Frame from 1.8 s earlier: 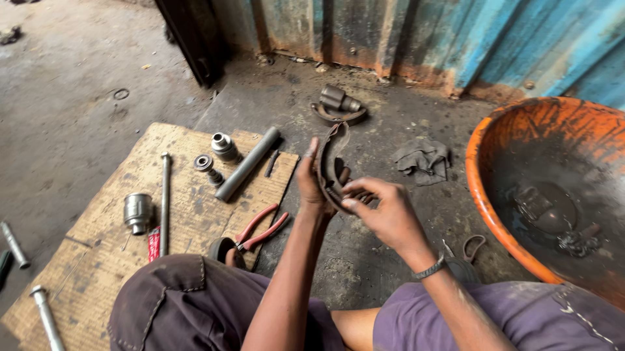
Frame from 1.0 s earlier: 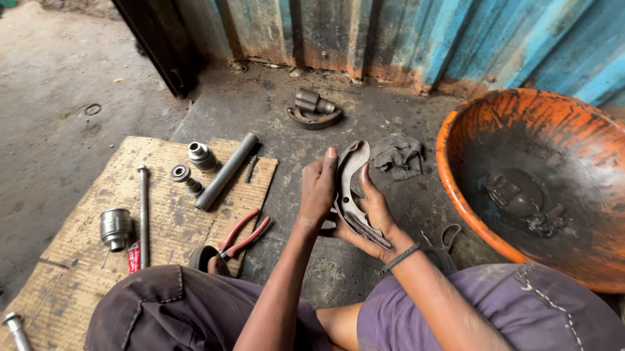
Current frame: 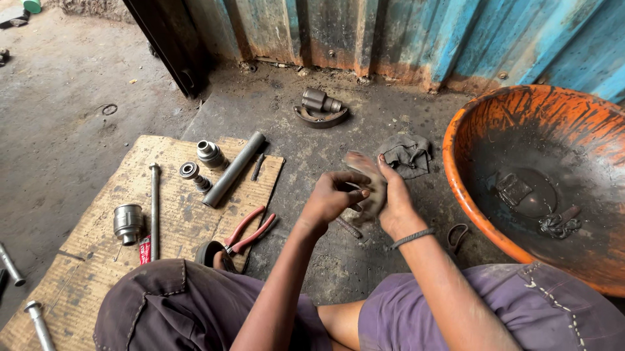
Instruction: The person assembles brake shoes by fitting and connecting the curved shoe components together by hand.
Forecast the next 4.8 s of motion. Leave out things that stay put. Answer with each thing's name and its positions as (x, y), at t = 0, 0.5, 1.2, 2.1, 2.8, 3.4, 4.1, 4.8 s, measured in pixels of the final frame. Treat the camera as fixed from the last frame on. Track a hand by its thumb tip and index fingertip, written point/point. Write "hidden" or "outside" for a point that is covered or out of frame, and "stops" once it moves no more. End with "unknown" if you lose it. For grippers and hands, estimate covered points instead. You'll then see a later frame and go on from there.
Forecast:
curved metal brake shoe: (367, 187) (398, 173) (389, 175) (379, 186) (376, 182) (377, 184) (375, 183) (365, 182)
left hand: (367, 193)/(369, 183) (351, 228)/(357, 217) (362, 200)/(373, 186) (364, 197)/(367, 187) (366, 203)/(369, 197) (358, 201)/(367, 199) (355, 202)/(358, 200) (351, 193)/(350, 191)
right hand: (383, 162)/(361, 164) (409, 157)/(390, 155) (400, 157)/(384, 152) (383, 165)/(368, 162) (381, 162)/(365, 161) (383, 160)/(370, 156) (381, 164)/(367, 159) (371, 165)/(357, 160)

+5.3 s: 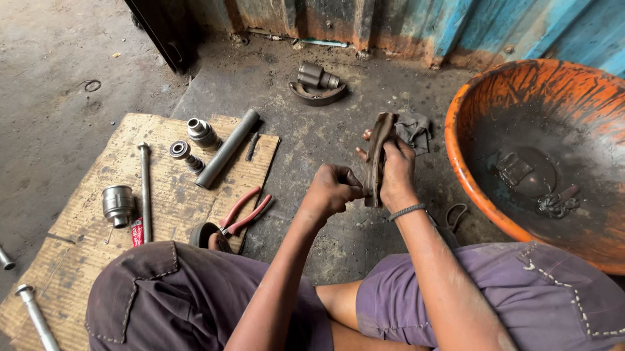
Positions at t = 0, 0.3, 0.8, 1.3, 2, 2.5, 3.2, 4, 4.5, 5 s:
curved metal brake shoe: (377, 159) (372, 162) (386, 157) (379, 161) (384, 158) (394, 155) (385, 156) (392, 156) (414, 149) (401, 151)
left hand: (364, 189)/(357, 188) (354, 169)/(351, 171) (371, 188)/(363, 188) (365, 180)/(361, 181) (366, 178)/(361, 178) (375, 184)/(372, 187) (371, 169)/(364, 171) (366, 163)/(361, 164) (389, 193)/(392, 187) (380, 205)/(386, 195)
right hand: (385, 136)/(373, 130) (380, 143)/(367, 135) (396, 135)/(385, 126) (387, 138)/(379, 128) (393, 139)/(384, 127) (401, 135)/(391, 123) (392, 138)/(378, 129) (401, 134)/(388, 126) (424, 127)/(414, 117) (411, 133)/(404, 125)

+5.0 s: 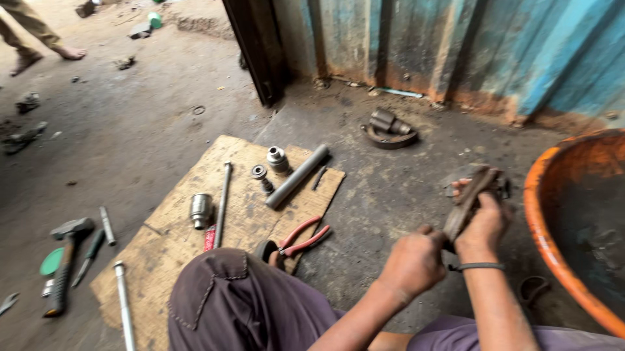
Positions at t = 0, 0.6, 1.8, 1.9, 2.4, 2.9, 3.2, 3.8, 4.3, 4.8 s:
curved metal brake shoe: (467, 205) (468, 203) (455, 206) (452, 205) (449, 207) (441, 211) (453, 208) (444, 212) (456, 208) (456, 206)
left hand: (438, 253)/(446, 245) (435, 272)/(436, 253) (422, 271)/(429, 269) (413, 250)/(419, 243) (419, 252)/(432, 244) (407, 240)/(426, 230) (400, 255)/(419, 242) (421, 250)/(429, 245) (428, 261)/(434, 253) (431, 255)/(437, 250)
right hand: (479, 188)/(473, 180) (475, 190)/(463, 182) (471, 185)/(461, 178) (467, 187)/(456, 178) (462, 188)/(452, 177) (451, 190)/(440, 185) (465, 191)/(453, 184) (457, 194)/(445, 189) (469, 193)/(458, 187) (467, 192)/(457, 186)

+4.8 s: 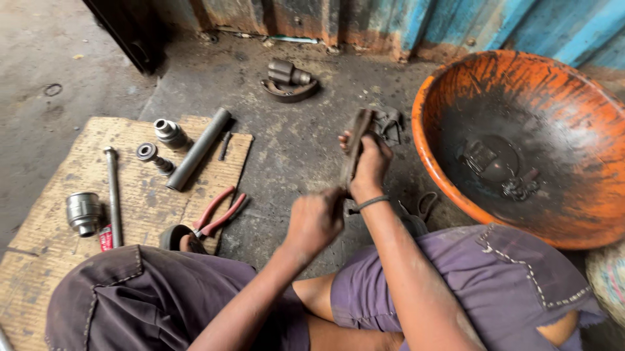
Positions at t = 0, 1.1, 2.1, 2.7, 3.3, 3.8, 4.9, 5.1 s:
curved metal brake shoe: (356, 149) (344, 154) (359, 146) (347, 149) (347, 152) (344, 153) (237, 122) (245, 131)
left hand: (338, 202)/(343, 196) (331, 194)/(330, 189) (343, 188)/(338, 187) (332, 188)/(328, 186) (333, 187)/(326, 185) (328, 192)/(323, 192) (223, 157)/(228, 161) (223, 164)/(229, 161)
right hand: (363, 134)/(354, 129) (352, 131)/(343, 129) (368, 130)/(360, 121) (355, 135)/(348, 123) (356, 139)/(348, 132) (351, 135)/(346, 126) outside outside

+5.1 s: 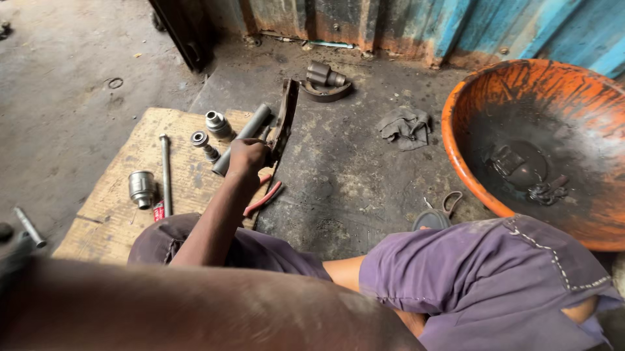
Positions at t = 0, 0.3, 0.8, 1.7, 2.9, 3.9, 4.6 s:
curved metal brake shoe: (286, 119) (288, 118) (294, 120) (325, 130) (368, 129) (376, 118) (405, 106)
left hand: (265, 147)/(270, 146) (271, 149)/(277, 146) (275, 148)/(281, 145) (301, 159)/(307, 159) (348, 162)/(346, 161) (352, 158)/(348, 160) (327, 137)/(326, 140)
right hand: (101, 181)/(71, 169) (117, 155)/(100, 132) (141, 169)/(124, 129) outside/(347, 323) (371, 117)/(354, 116) (379, 105)/(362, 104) (413, 98)/(396, 95)

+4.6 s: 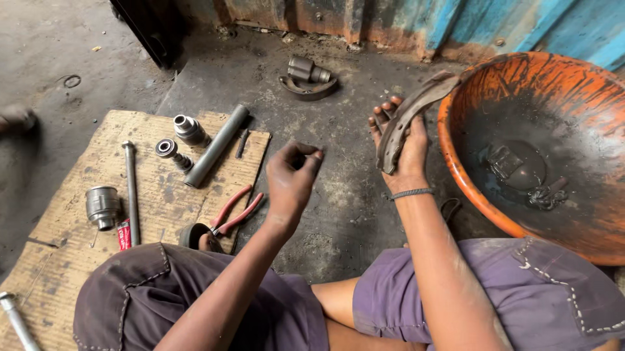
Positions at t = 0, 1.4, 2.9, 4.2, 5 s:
curved metal brake shoe: (408, 115) hidden (388, 140) (348, 159) (348, 159)
left hand: (318, 155)/(316, 158) (350, 183)/(348, 180) (307, 154)/(306, 157) (337, 163)/(327, 159) (333, 174)/(327, 174)

